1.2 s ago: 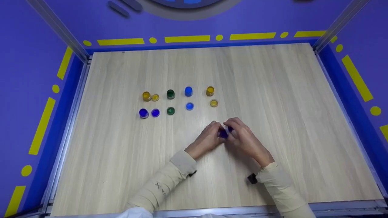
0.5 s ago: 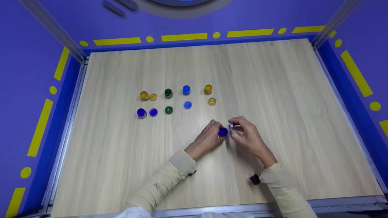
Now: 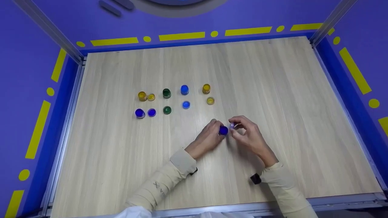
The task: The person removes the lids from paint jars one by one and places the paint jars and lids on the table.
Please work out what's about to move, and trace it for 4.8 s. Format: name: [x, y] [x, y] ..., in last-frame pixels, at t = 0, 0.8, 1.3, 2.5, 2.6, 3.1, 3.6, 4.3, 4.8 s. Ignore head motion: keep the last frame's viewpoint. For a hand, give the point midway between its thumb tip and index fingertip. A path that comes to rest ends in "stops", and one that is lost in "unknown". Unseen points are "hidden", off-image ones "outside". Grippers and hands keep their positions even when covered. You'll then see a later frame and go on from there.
purple paint jar: [224, 131] [231, 120] [234, 112] [235, 91] [235, 90] [235, 85] stops
purple paint jar lid: [232, 126] [237, 123] [242, 120] [253, 118] [255, 117] [259, 117] [262, 115] [258, 111] [254, 107]
left hand: [225, 133] [231, 124] [234, 115] [236, 96] [235, 95] [236, 90] [236, 89] [234, 90] [233, 100]
right hand: [232, 128] [238, 125] [242, 122] [255, 120] [256, 120] [259, 119] [260, 116] [257, 113] [254, 109]

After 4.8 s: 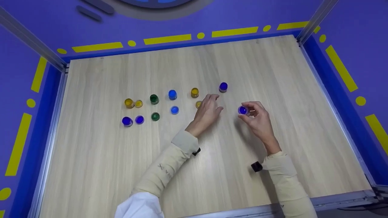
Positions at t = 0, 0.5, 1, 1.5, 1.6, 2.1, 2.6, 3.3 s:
purple paint jar lid: [242, 110] [240, 106] [235, 103] [231, 102] [231, 101] [228, 102] stops
left hand: [222, 104] [219, 115] [208, 125] [194, 131] [191, 132] [179, 137] [174, 141] [158, 139]
right hand: [242, 113] [240, 109] [236, 106] [232, 104] [231, 104] [229, 105] [226, 105] [229, 102]

